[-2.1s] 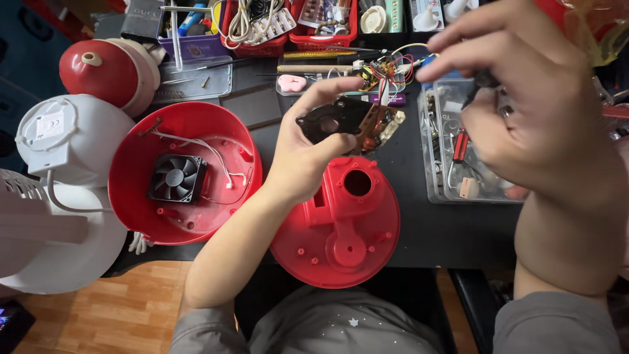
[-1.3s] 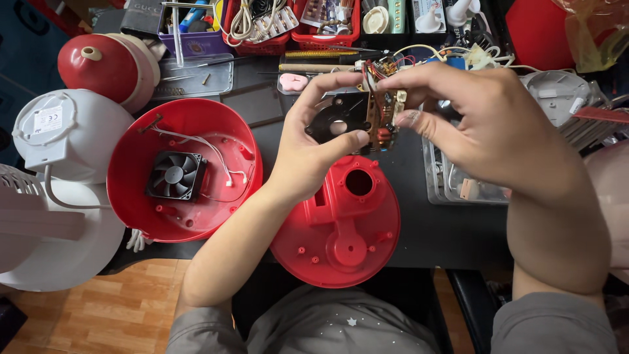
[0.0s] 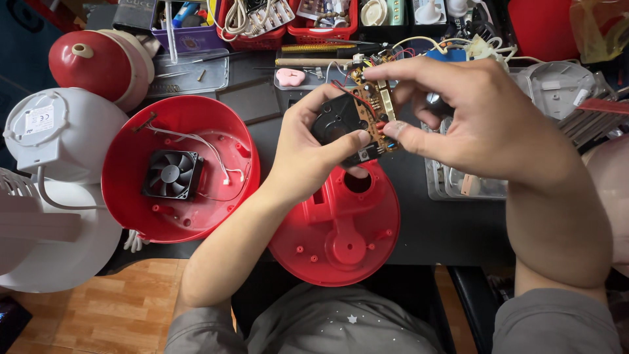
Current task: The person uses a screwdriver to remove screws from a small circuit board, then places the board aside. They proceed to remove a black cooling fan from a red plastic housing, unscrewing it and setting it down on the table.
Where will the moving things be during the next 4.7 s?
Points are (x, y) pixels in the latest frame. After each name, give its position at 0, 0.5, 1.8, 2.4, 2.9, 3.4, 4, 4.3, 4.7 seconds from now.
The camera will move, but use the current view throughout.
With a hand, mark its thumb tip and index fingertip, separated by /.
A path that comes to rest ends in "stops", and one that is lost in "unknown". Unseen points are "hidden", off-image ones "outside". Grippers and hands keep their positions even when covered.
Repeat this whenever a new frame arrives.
small circuit board with black mount: (361, 118) (362, 118) (360, 119) (351, 105) (348, 97) (353, 98) (349, 95) (346, 92) (340, 90)
black screwdriver with green light: (438, 104) (439, 106) (441, 106) (491, 74) (517, 135) (485, 128) (452, 134) (431, 135) (432, 145)
left hand: (370, 132)/(357, 115) (372, 131)/(356, 118) (371, 131)/(356, 118) (357, 116)/(343, 105) (351, 110)/(348, 90) (359, 112)/(357, 96) (354, 107)/(351, 89) (350, 104)/(347, 85) (346, 100)/(343, 82)
right hand: (393, 127)/(369, 78) (405, 121)/(369, 77) (401, 130)/(369, 84) (490, 86)/(448, 59) (561, 175)/(535, 106) (483, 153)/(505, 163) (445, 152)/(459, 166) (431, 149)/(431, 163) (414, 164)/(436, 119)

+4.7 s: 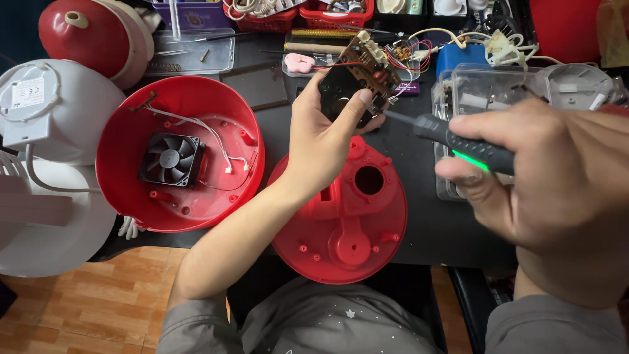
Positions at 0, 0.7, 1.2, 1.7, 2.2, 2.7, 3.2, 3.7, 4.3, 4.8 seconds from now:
small circuit board with black mount: (360, 79) (354, 76) (352, 80) (362, 90) (360, 85) (349, 75) (338, 74) (334, 71) (333, 68) (298, 58)
black screwdriver with green light: (462, 144) (454, 150) (442, 146) (451, 165) (444, 157) (430, 159) (433, 162) (436, 166) (432, 157) (455, 112)
left hand: (367, 91)/(362, 70) (359, 90)/(355, 71) (358, 92)/(349, 70) (367, 104)/(370, 91) (365, 97)/(366, 80) (355, 91)/(353, 72) (346, 91)/(344, 71) (340, 88)/(338, 67) (338, 87)/(333, 59) (310, 80)/(289, 43)
right hand: (442, 163)/(468, 116) (436, 167)/(455, 134) (440, 176)/(451, 143) (440, 185)/(436, 174) (446, 197)/(445, 164) (441, 193)/(434, 165) (444, 203)/(438, 174) (438, 200)/(427, 177) (453, 190)/(435, 162) (475, 118)/(474, 104)

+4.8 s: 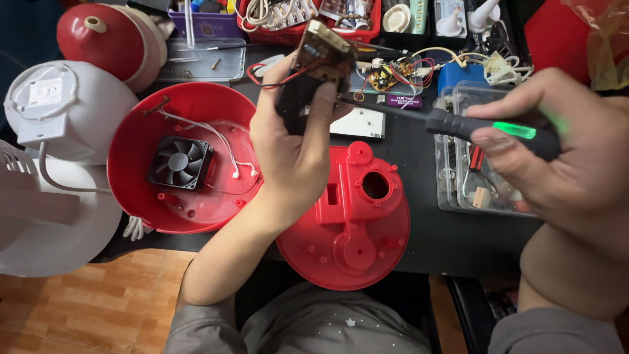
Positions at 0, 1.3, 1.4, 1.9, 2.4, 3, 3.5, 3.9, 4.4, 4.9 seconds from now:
small circuit board with black mount: (316, 71) (293, 81) (293, 81) (296, 81) (298, 78) (302, 81) (307, 101) (317, 113) stops
black screwdriver with green light: (460, 126) (422, 130) (420, 129) (420, 135) (422, 135) (427, 133) (427, 131) (424, 135) (426, 139) (428, 145)
left hand: (326, 91)/(308, 56) (301, 96)/(279, 67) (302, 96)/(279, 66) (305, 96)/(283, 64) (306, 94)/(287, 63) (308, 99)/(294, 69) (313, 109)/(316, 90) (313, 125)/(305, 109) (322, 122)/(310, 106) (326, 122)/(319, 102)
right hand: (480, 132)/(478, 119) (444, 137)/(433, 121) (441, 141)/(434, 123) (438, 147)/(440, 134) (440, 146)/(441, 130) (438, 155)/(440, 119) (447, 129)/(444, 154) (434, 130)/(425, 170) (433, 150)/(435, 161) (434, 164)/(442, 158)

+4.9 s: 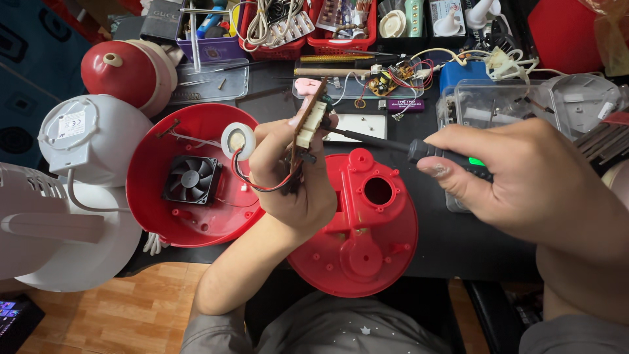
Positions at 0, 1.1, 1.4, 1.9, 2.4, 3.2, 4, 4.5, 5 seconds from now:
small circuit board with black mount: (309, 130) (307, 130) (310, 121) (306, 144) (309, 131) (311, 123) (316, 120) (303, 123) (308, 137)
left hand: (315, 136)/(307, 119) (309, 143)/(288, 128) (313, 133)/(304, 120) (310, 145)/(288, 143) (312, 143)/(292, 130) (316, 136)/(303, 123) (323, 134)/(309, 123) (310, 139)/(290, 126) (313, 141)/(291, 141)
right hand: (430, 169)/(438, 163) (424, 173)/(437, 152) (423, 170)/(437, 150) (431, 151)/(427, 167) (428, 170)/(439, 161) (427, 169)/(445, 157) (423, 168)/(451, 163) (431, 161)/(446, 154) (424, 153)/(433, 169)

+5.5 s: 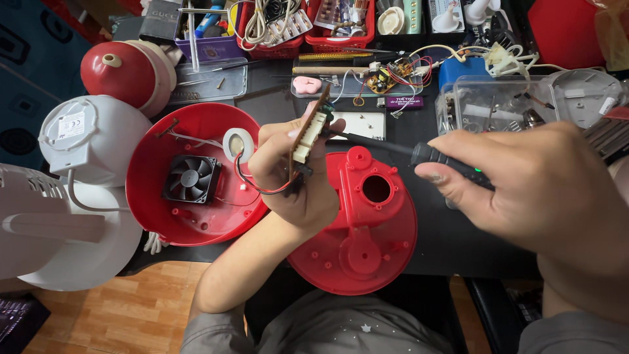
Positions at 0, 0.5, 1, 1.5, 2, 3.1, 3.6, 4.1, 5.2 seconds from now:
small circuit board with black mount: (310, 138) (312, 140) (315, 144) (315, 145) (314, 145) (300, 151) (300, 153) (312, 142) (295, 106)
black screwdriver with green light: (425, 154) (429, 160) (430, 163) (431, 164) (430, 166) (428, 155) (419, 156) (424, 166) (428, 136)
left hand: (316, 139)/(292, 138) (319, 140)/(298, 141) (322, 144)/(298, 145) (323, 146)/(297, 148) (320, 145)/(298, 145) (308, 154)/(280, 151) (308, 152)/(281, 157) (314, 144)/(292, 147) (298, 131)/(251, 105)
right hand: (429, 168)/(447, 157) (429, 175)/(450, 150) (427, 178)/(449, 154) (427, 180)/(449, 156) (426, 178)/(451, 156) (434, 170)/(445, 158) (420, 174)/(433, 156) (421, 177)/(442, 158) (428, 152)/(444, 127)

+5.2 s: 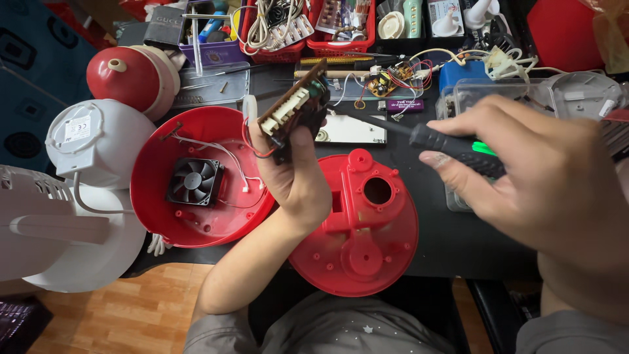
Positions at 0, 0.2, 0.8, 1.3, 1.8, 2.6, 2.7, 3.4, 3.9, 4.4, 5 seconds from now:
small circuit board with black mount: (297, 110) (300, 106) (322, 130) (324, 131) (323, 129) (328, 129) (328, 129) (328, 123) (322, 129) (320, 131) (328, 125)
black screwdriver with green light: (429, 139) (442, 135) (453, 144) (456, 150) (456, 140) (450, 152) (449, 152) (444, 158) (442, 165) (440, 172) (434, 182)
left hand: (300, 134)/(254, 108) (322, 124)/(286, 89) (345, 128)/(347, 90) (346, 138)/(345, 107) (344, 143)/(338, 120) (344, 144)/(337, 123) (344, 145)/(338, 125) (327, 142)/(338, 136) (325, 147)/(335, 133) (322, 149)/(331, 137) (327, 130)/(346, 131)
right hand: (429, 155)/(444, 130) (442, 143)/(451, 120) (459, 153)/(463, 133) (457, 163)/(463, 137) (459, 152)/(460, 117) (453, 160)/(461, 128) (453, 162)/(461, 129) (447, 167)/(455, 138) (447, 173)/(450, 140) (438, 182)/(450, 144) (454, 174)/(439, 155)

